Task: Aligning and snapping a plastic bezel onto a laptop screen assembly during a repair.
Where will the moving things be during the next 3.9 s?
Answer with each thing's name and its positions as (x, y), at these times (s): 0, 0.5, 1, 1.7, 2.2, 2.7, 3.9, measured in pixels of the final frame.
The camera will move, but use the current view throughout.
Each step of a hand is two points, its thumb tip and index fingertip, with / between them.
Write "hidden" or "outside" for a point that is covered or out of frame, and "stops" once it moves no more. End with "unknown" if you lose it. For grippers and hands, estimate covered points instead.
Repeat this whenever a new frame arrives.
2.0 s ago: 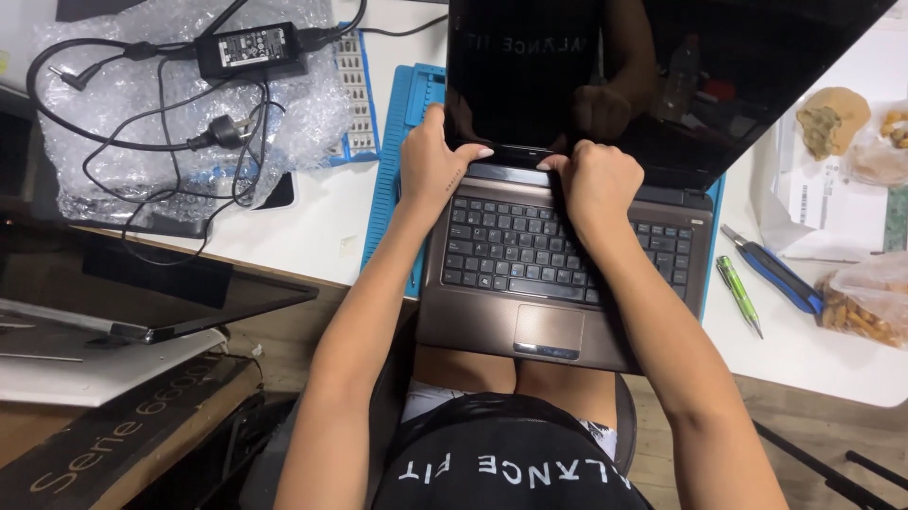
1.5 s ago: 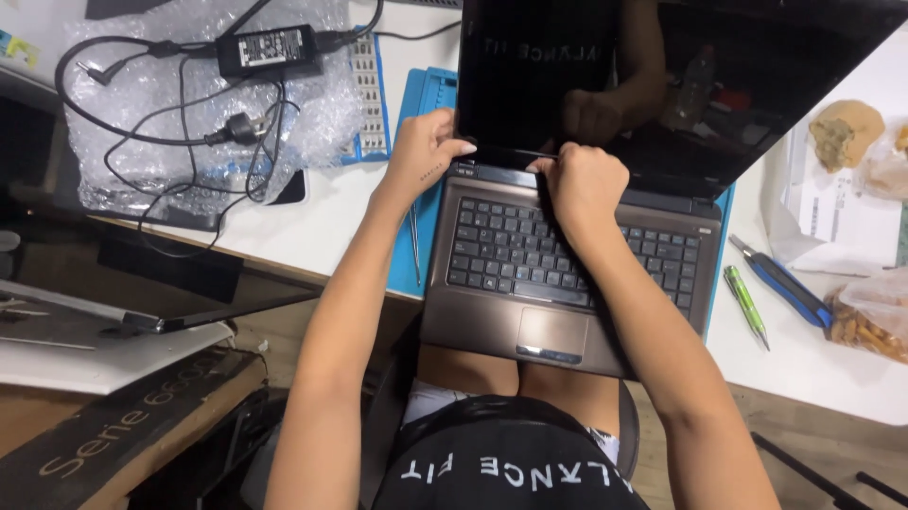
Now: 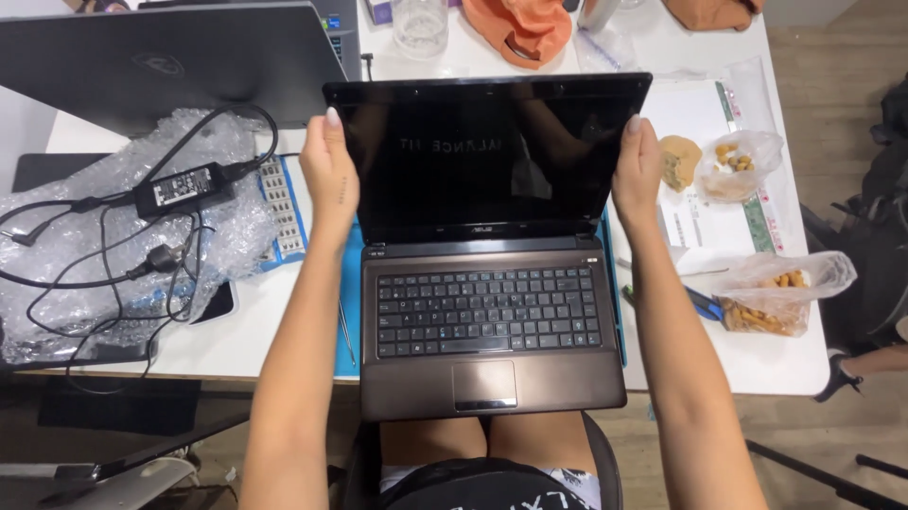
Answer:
left hand: (327, 118)/(343, 134) (335, 88)/(340, 84) (402, 82)/(392, 77) (496, 91)/(473, 82) (480, 94)/(464, 86) (433, 98)/(401, 72) (424, 236)/(346, 190)
right hand: (639, 117)/(618, 136) (640, 78)/(635, 96) (590, 75)/(603, 73) (496, 80)/(523, 83) (509, 89)/(539, 88) (575, 104)/(630, 67) (538, 230)/(608, 195)

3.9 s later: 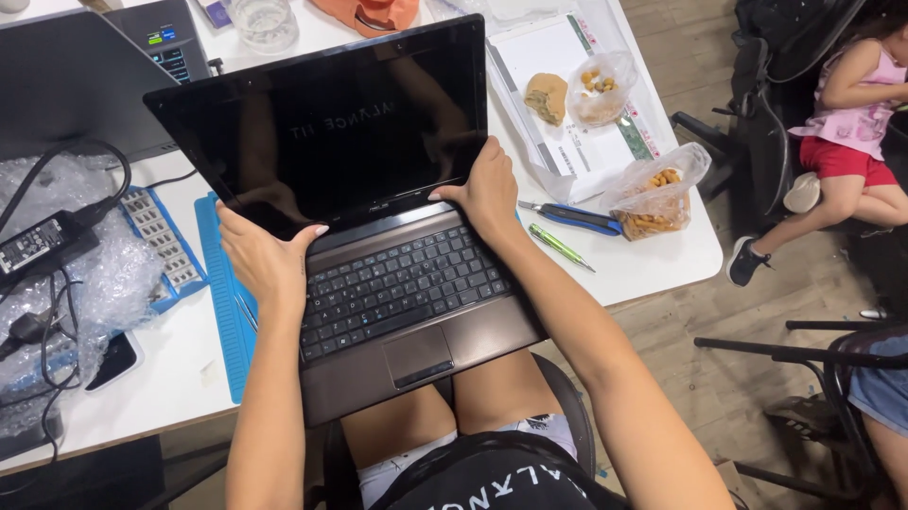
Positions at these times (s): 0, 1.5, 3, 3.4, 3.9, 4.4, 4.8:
left hand: (321, 231)/(219, 204) (252, 220)/(245, 213) (256, 67)/(220, 48) (311, 50)/(290, 61) (369, 214)/(331, 208) (371, 219)/(338, 212) (322, 226)/(278, 229)
right hand: (434, 196)/(488, 144) (479, 157)/(481, 147) (393, 40)/(412, 17) (363, 33)/(388, 29) (403, 212)/(436, 200) (420, 197)/(453, 201) (438, 192)/(472, 196)

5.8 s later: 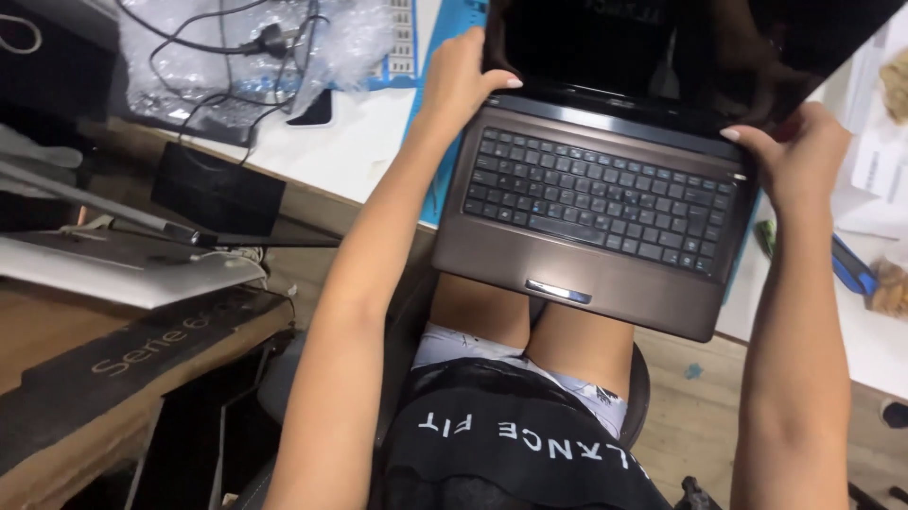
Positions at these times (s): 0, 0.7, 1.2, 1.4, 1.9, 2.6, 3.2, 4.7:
green precision screwdriver: (763, 238) (763, 238) (763, 238) (763, 238) (763, 238) (763, 238) (776, 245) (797, 273)
left hand: (517, 80)/(479, 60) (519, 84)/(500, 24) (488, 84)/(468, 52) (443, 131)/(416, 111) (427, 118)/(420, 118) (432, 123)/(423, 129) (426, 119)/(414, 122) (602, 15)/(579, 4)
right hand: (724, 125)/(778, 138) (726, 128)/(770, 114) (756, 207)/(795, 202) (735, 301)/(742, 306) (753, 285)/(753, 288) (812, 130)/(808, 123) (782, 224)/(795, 228) (837, 262)/(796, 260)

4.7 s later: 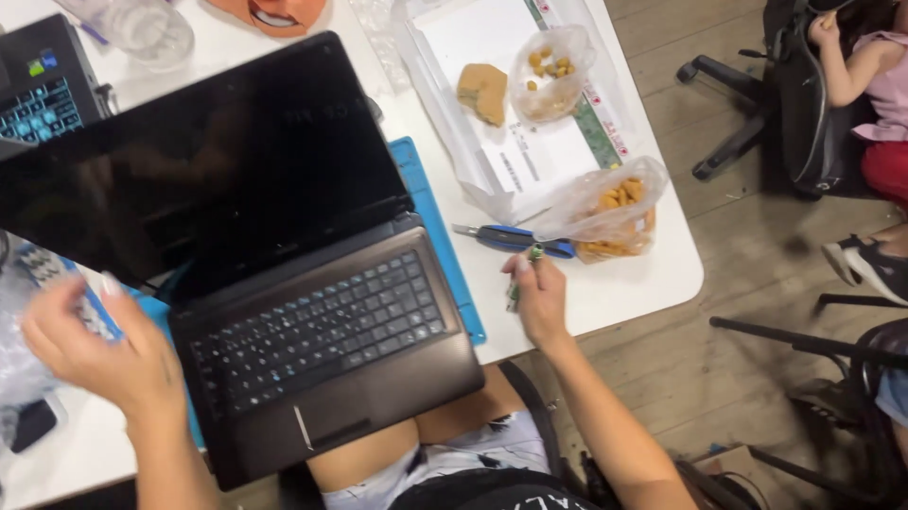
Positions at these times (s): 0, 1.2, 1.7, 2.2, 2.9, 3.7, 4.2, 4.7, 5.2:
brown ASUS laptop with black screen bezel: (284, 269) (255, 281) (262, 291) stops
green precision screwdriver: (521, 276) (491, 350) (475, 360) (503, 238) (453, 177) (453, 177) (451, 176) (434, 128) (420, 122)
left hand: (97, 286)/(82, 283) (130, 135)/(62, 184) (146, 138)/(93, 164) outside/(11, 328) (99, 364)/(126, 375) (98, 368)/(123, 377) (99, 373)/(123, 380) (102, 377)/(126, 381) (100, 365)/(120, 370)
right hand: (524, 261)/(507, 272) (462, 350)/(488, 366) (445, 365)/(478, 384) (475, 218)/(462, 234) (422, 153)/(427, 158) (422, 155)/(426, 159) (420, 152)/(424, 150) (389, 147)/(401, 142) (388, 135)/(392, 140)

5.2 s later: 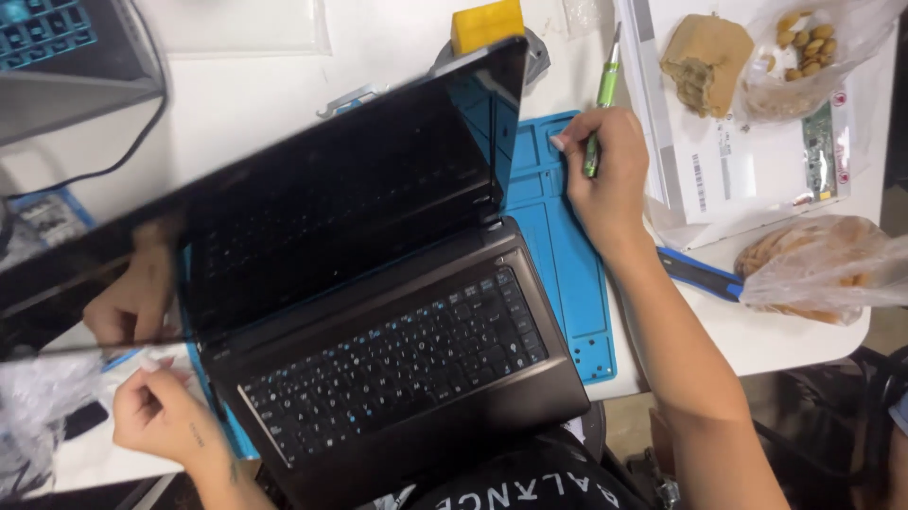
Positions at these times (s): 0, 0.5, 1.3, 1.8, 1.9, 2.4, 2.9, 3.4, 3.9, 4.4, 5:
green precision screwdriver: (603, 102) (698, 240) (583, 509) outside outside outside outside outside outside outside outside
left hand: (142, 360)/(166, 363) (110, 435)/(128, 436) outside outside outside outside outside outside outside outside outside
right hand: (568, 126)/(577, 139) (647, 262)/(692, 260) outside outside outside outside outside outside outside outside outside

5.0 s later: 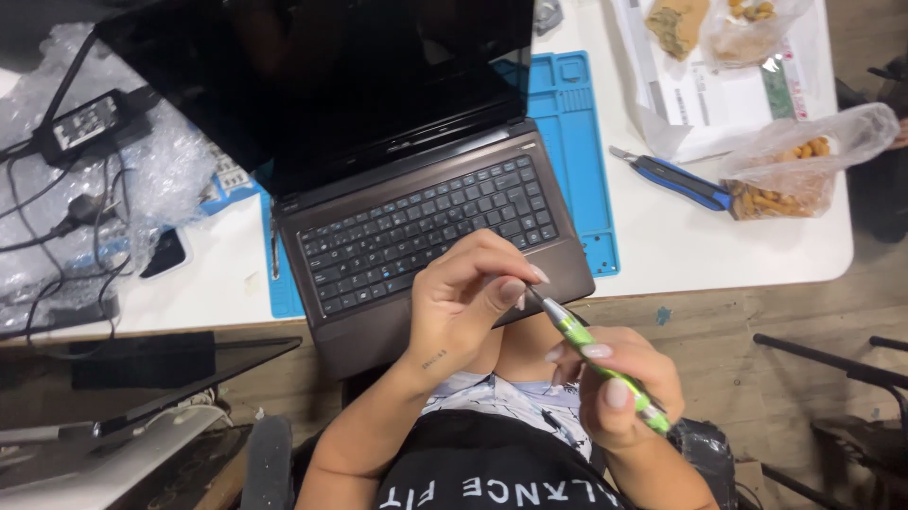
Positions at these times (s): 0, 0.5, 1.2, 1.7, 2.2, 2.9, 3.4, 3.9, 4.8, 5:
brown ASUS laptop with black screen bezel: (400, 164) (400, 164) (400, 164) (400, 164) (400, 164) (400, 164) (400, 164) (400, 164) (415, 156) (418, 157)
green precision screwdriver: (599, 358) (583, 308) (547, 192) (550, 121) (560, 36) outside outside outside outside outside
tiny screw: (529, 286) hidden hidden hidden outside outside outside outside hidden hidden
left hand: (523, 282)/(540, 282) (534, 240)/(537, 262) (504, 140)/(510, 143) (513, 57)/(526, 54) outside outside outside outside outside outside
right hand: (614, 382)/(592, 351) (577, 330)/(589, 304) (549, 212)/(558, 182) (543, 133)/(551, 101) (555, 52)/(565, 24) outside outside outside outside outside

